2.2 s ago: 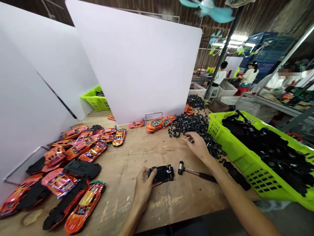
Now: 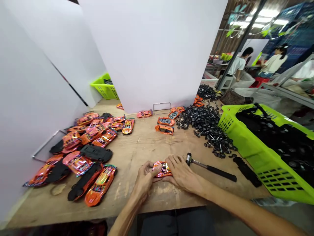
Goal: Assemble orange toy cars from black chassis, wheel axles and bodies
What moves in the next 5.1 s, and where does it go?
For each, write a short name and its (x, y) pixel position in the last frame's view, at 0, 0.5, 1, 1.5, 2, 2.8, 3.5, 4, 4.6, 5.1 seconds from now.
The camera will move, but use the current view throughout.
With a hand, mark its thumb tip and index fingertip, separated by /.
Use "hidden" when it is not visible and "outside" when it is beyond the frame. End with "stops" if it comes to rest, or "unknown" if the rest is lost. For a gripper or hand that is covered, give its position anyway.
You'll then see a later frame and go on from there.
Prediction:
small hammer with black grip: (210, 168) (210, 168) (210, 168) (210, 168) (210, 168) (210, 168) (202, 181) (200, 187) (206, 179) (211, 174)
black car chassis: (171, 177) (175, 179) hidden hidden hidden hidden (168, 185) (165, 182) (166, 183) (168, 173)
orange toy car body: (164, 168) (175, 183) (177, 179) (175, 176) (175, 181) (180, 179) (163, 197) (162, 194) (161, 194) (172, 166)
left hand: (164, 165)/(157, 169) (174, 184)/(173, 182) (180, 188)/(176, 183) (184, 181)/(178, 172) (173, 177)/(171, 179) (178, 187)/(177, 175) (177, 181)/(162, 178) (172, 180)/(158, 175) (173, 178)/(158, 175) (169, 174)/(169, 164)
right hand: (163, 181)/(163, 163) (179, 187)/(177, 178) (177, 182)/(177, 176) (182, 183)/(186, 165) (183, 179)/(179, 175) (183, 165)/(181, 170) (193, 178)/(183, 170) (198, 182)/(184, 171) (198, 181)/(185, 170) (184, 176)/(186, 161)

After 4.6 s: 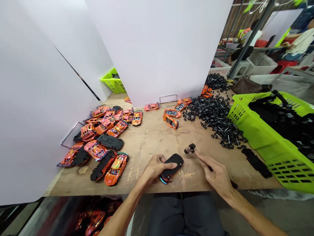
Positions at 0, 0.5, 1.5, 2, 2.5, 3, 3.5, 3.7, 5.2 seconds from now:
small hammer with black grip: (210, 167) (216, 162) stops
black car chassis: (171, 168) (173, 159) (177, 167) (181, 164) (187, 167) hidden hidden hidden hidden
orange toy car body: (167, 178) (178, 153) (176, 163) (187, 153) (186, 160) (99, 135) (96, 128) (96, 128) hidden
left hand: (178, 164)/(165, 161) (174, 160)/(174, 152) (174, 168)/(174, 161) (174, 164)/(179, 164) (175, 168)/(179, 163) (107, 140)/(108, 136) (144, 117)/(149, 108) (153, 110)/(153, 104) (268, 114)/(270, 97)
right hand: (202, 168)/(190, 158) (189, 163)/(191, 149) (190, 164)/(186, 160) (187, 156)/(187, 141) (194, 162)/(190, 156) (197, 152)/(194, 147) (193, 119)/(189, 117) (196, 121)/(193, 119) (267, 116)/(276, 94)

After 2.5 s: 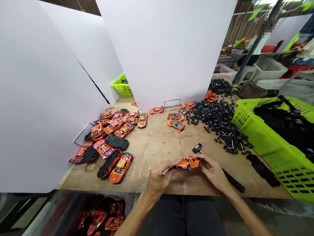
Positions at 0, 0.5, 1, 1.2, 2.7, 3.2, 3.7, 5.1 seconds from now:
white divider board: (167, 47) (167, 47) (167, 47) (167, 47) (167, 47) (167, 47) (159, 70) (161, 53)
orange toy car body: (188, 163) (107, 135) (105, 129) stops
bunch of black chassis: hidden hidden hidden hidden (266, 111) (285, 105) (271, 108) (263, 123)
left hand: (176, 169)/(180, 164) (114, 140)/(115, 136) (149, 120)/(153, 112) (157, 114)/(158, 108) (274, 119)/(276, 102) (295, 111)/(297, 98) (292, 110)/(296, 99) (294, 127)/(298, 123)
right hand: (195, 165)/(192, 159) (198, 155)/(196, 150) (196, 122)/(192, 121) (199, 125)/(195, 123) (273, 122)/(283, 99) (294, 114)/(300, 92) (283, 114)/(294, 90) (288, 130)/(289, 100)

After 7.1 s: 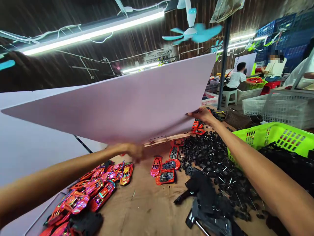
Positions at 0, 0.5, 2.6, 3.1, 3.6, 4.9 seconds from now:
white divider board: (137, 105) (138, 101) (144, 103) (148, 104) (139, 107) (139, 107)
left hand: (148, 159)/(144, 157) (119, 143)/(118, 143) (125, 135)/(123, 135) (127, 136)/(124, 135) (123, 136)/(117, 135) (157, 234)/(158, 229)
right hand: (187, 115)/(188, 114) (187, 112)/(189, 112) (183, 113)/(184, 110) (187, 112)/(188, 108) (189, 116)/(192, 115) (206, 178)/(205, 175)

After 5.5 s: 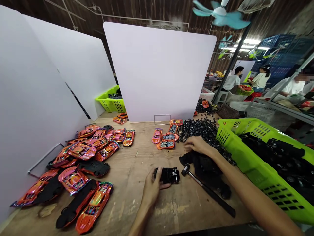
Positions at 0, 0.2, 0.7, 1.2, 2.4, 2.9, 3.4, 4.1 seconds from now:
black car chassis: (167, 176) (168, 174) (168, 186) (165, 187) (165, 195) hidden hidden (171, 189)
orange toy car body: (166, 145) (166, 145) (166, 145) (165, 146) (166, 185) (164, 186) (163, 186) (171, 195)
wheel axle with black wheels: (176, 175) (177, 173) (176, 179) (174, 185) hidden hidden hidden hidden
wheel axle with black wheels: hidden hidden (163, 186) (156, 187) hidden hidden hidden hidden
left hand: (163, 167)/(163, 171) (162, 166)/(163, 170) (165, 180)/(164, 180) (161, 181)/(156, 185) (161, 179)/(158, 184) (158, 178)/(157, 183) (161, 180)/(158, 184) (169, 194)/(172, 191)
right hand: (185, 147)/(185, 147) (184, 141)/(185, 142) (168, 199)/(160, 174) (173, 149)/(166, 145) (167, 198)/(164, 180) (165, 199)/(162, 182) (163, 202)/(162, 180) (171, 191)/(173, 187)

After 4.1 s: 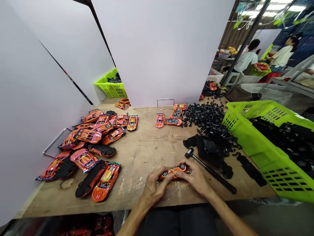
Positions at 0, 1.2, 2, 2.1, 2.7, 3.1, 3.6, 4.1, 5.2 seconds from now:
small hammer with black grip: (209, 170) (209, 170) (209, 170) (209, 170) (206, 180) (206, 182) (204, 183) (199, 173) (200, 175)
black car chassis: (174, 169) (173, 169) (173, 194) (173, 197) (174, 220) (167, 219) (165, 166) stops
orange toy car body: (174, 174) (174, 174) (182, 177) (183, 177) outside outside (161, 177) (160, 175) (158, 177)
left hand: (173, 174)/(176, 171) (175, 172)/(172, 169) (182, 185)/(180, 169) (181, 188)/(180, 170) (175, 220)/(179, 215) (173, 211)/(174, 212) (172, 167)/(162, 163) (170, 165)/(160, 161) (170, 165)/(159, 162)
right hand: (175, 171)/(177, 168) (179, 175)/(174, 169) (178, 172)/(177, 169) (178, 171)/(177, 169) (201, 176)/(200, 175) (199, 177)/(192, 169) (195, 177)/(186, 165) (192, 170)/(182, 161) (192, 166)/(183, 157)

